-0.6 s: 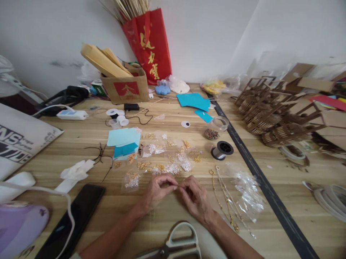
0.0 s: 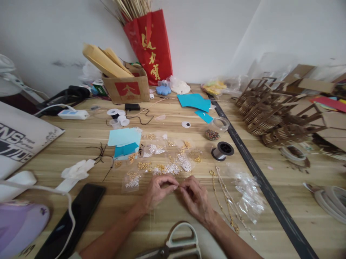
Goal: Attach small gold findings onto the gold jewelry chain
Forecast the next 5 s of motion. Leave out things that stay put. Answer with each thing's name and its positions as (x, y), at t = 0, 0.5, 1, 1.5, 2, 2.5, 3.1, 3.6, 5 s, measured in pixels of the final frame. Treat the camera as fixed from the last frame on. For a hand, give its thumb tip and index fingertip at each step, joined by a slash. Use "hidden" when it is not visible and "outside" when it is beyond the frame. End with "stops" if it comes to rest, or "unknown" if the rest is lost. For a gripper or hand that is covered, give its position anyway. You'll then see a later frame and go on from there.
right hand: (182, 189)/(180, 191) (180, 189)/(177, 190) (178, 191)/(178, 191) (180, 191)/(178, 192) (192, 183)/(191, 189) (203, 175)/(200, 179) (177, 194)/(175, 191) (179, 190)/(174, 191) (180, 191)/(175, 193)

